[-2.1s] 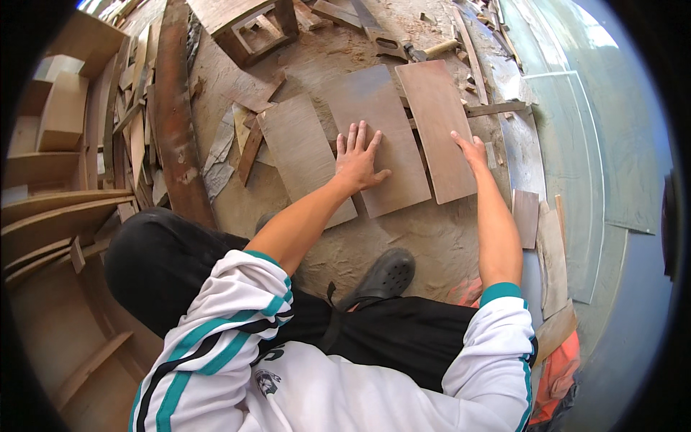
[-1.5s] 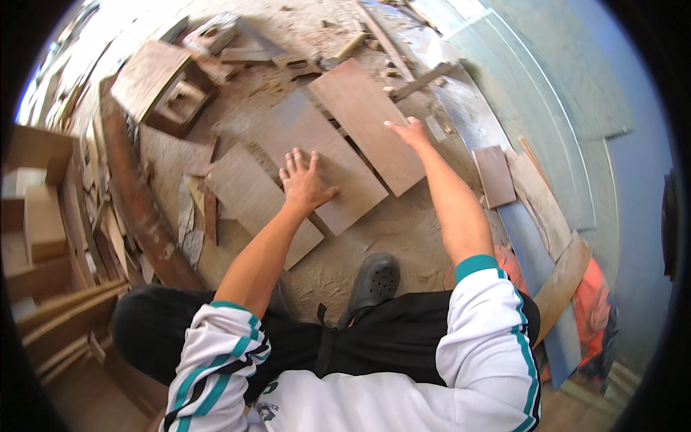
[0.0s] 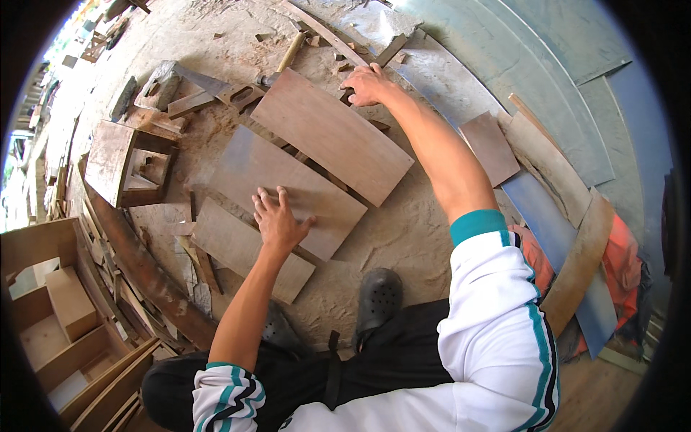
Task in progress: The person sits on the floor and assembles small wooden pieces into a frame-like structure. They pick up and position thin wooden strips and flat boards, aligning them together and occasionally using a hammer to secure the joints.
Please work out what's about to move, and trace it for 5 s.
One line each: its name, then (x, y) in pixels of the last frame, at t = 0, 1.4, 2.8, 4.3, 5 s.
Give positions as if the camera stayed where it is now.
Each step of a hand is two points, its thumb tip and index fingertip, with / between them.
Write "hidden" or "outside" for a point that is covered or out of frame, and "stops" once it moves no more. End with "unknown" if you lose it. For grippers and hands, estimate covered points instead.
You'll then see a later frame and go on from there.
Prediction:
reddish-brown plywood board: (333, 135) (350, 147) (284, 167) (527, 258) (510, 302)
plywood board with blue-grey stain: (286, 192) (286, 192) (285, 215) (483, 230) (478, 227)
pale grey-brown plywood board: (248, 248) (248, 248) (248, 248) (248, 248) (270, 263)
long dark wooden strip: (306, 154) (369, 93) (436, 88) (601, 235) (546, 157)
left hand: (311, 221)/(279, 187) (285, 125)/(275, 114) (227, 157)/(225, 167) (481, 133)/(462, 121) (248, 205)/(225, 197)
right hand: (356, 99)/(344, 87) (383, 99)/(375, 91) (491, 112)/(502, 94) (592, 238)/(595, 245) (542, 168)/(541, 167)

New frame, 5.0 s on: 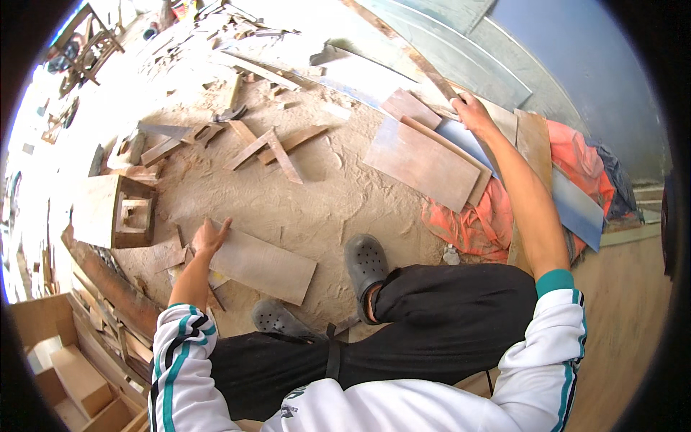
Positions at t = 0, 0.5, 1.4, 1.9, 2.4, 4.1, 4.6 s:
pale grey-brown plywood board: (262, 265) (288, 201) (404, 159) (404, 159) (404, 159) hidden hidden
long dark wooden strip: (441, 84) (398, 74) (232, 84) (131, 200) (140, 219) (107, 202) (110, 200)
hand saw with wooden handle: (184, 133) (184, 133) (184, 133) (184, 133) (184, 133) (193, 115) (140, 80)
left hand: (231, 221)/(209, 222) (237, 145)/(226, 167) (219, 96)/(215, 105) (134, 204)/(129, 198) (140, 211)/(146, 221) (116, 174)/(106, 178) (118, 172)/(112, 175)
right hand: (452, 101)/(454, 103) (408, 84)/(409, 88) (260, 92)/(269, 91) (144, 191)/(153, 181) (139, 201)/(150, 199) (197, 115)/(198, 115) (134, 61)/(140, 80)

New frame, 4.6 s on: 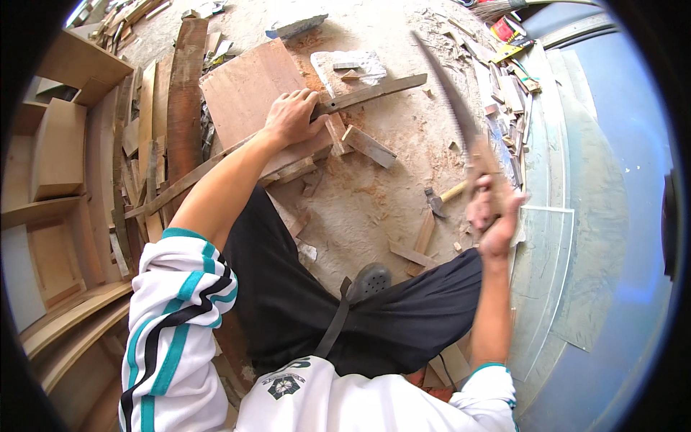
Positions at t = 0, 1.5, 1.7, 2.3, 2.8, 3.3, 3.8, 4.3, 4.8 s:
hand saw with wooden handle: (470, 135) (346, 165) (346, 159) (368, 142) (353, 148) (355, 168) (353, 161) (354, 160) (349, 148)
left hand: (326, 116)/(315, 103) (316, 112)/(308, 103) (315, 107)/(303, 95) (313, 100)/(304, 96) (318, 100)/(311, 95) (318, 106)/(313, 99) (318, 105)/(310, 99) (315, 106)/(305, 103) (323, 113)/(311, 99)
right hand: (512, 187)/(481, 184) (374, 218)/(367, 222) (373, 211)/(370, 216) (398, 197)/(386, 206) (384, 207)/(378, 215) (385, 223)/(382, 231) (383, 219)/(385, 228) (383, 218)/(388, 226) (382, 198)/(384, 209)

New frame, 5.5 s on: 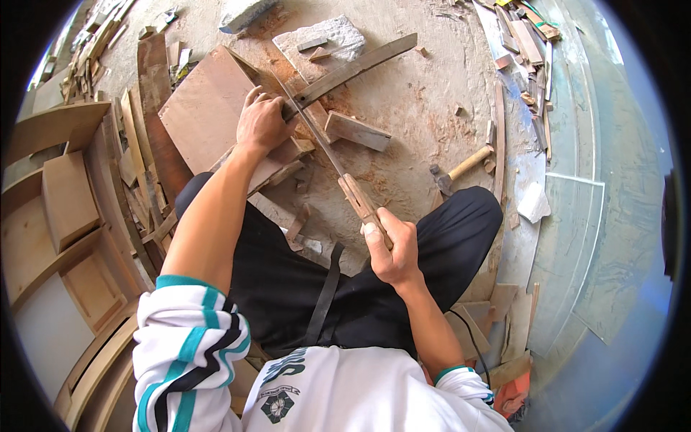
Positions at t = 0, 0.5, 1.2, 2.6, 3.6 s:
hand saw with wooden handle: (333, 162) (327, 155) (333, 162) (331, 170) (304, 109)
left hand: (296, 117)/(282, 109) (291, 109)/(283, 109) (289, 100)/(283, 110) stops
right hand: (370, 224)/(373, 232) (358, 217)/(366, 224) (363, 220)/(369, 227) (361, 219)/(356, 222) (340, 183)/(336, 186)

